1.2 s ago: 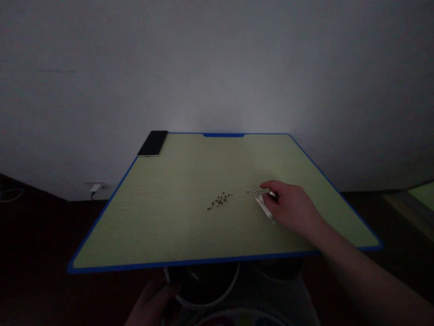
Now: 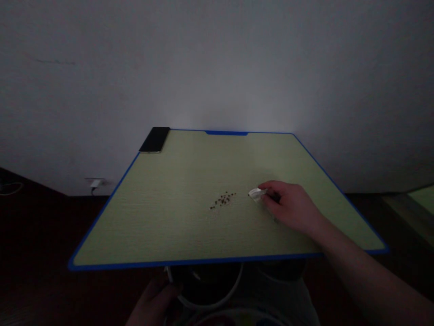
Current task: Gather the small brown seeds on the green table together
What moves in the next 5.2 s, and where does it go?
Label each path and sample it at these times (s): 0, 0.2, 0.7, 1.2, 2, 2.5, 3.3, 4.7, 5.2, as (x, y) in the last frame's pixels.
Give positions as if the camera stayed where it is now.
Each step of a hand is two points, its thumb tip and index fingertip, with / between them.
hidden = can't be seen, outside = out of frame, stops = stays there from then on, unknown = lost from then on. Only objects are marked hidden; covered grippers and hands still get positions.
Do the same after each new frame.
clear plastic scraper: (261, 200) (254, 205) (248, 200) (247, 198) (246, 202) (242, 194) (242, 211) (231, 209) (221, 231)
left hand: (183, 280)/(183, 295) (183, 278)/(182, 294) (182, 277)/(181, 291) (182, 281)/(182, 292) (182, 286)/(185, 291) (182, 286)/(185, 293) (183, 288)/(184, 294) (185, 279)/(184, 293) (188, 279)/(190, 285)
right hand: (265, 195)/(257, 190) (259, 201)/(250, 194) (251, 196)/(243, 190) (253, 193)/(246, 188) (253, 197)/(244, 192) (249, 190)/(240, 184) (252, 206)/(239, 204) (239, 207)/(227, 203) (229, 225)/(215, 222)

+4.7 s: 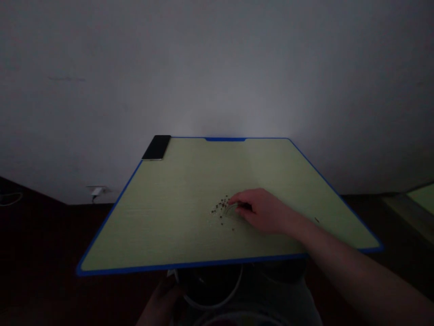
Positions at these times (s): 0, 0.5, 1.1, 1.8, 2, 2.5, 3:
clear plastic scraper: (231, 212) (223, 232) (222, 239) (253, 205) (237, 214) (240, 205) (263, 191)
dark pot with white rim: (210, 281) (209, 279) (214, 284) (217, 290) (215, 288) (217, 289) (213, 285)
left hand: (188, 282)/(188, 296) (191, 283)/(193, 288) (193, 291)/(198, 295) (196, 296)/(201, 303) (195, 292)/(198, 295) (196, 293)/(199, 300) (191, 287)/(194, 294)
right hand: (239, 210)/(228, 206) (230, 227)/(217, 224) (230, 236)/(219, 229) (260, 202)/(252, 196) (245, 213)/(235, 206) (247, 202)/(240, 198) (269, 180)/(263, 173)

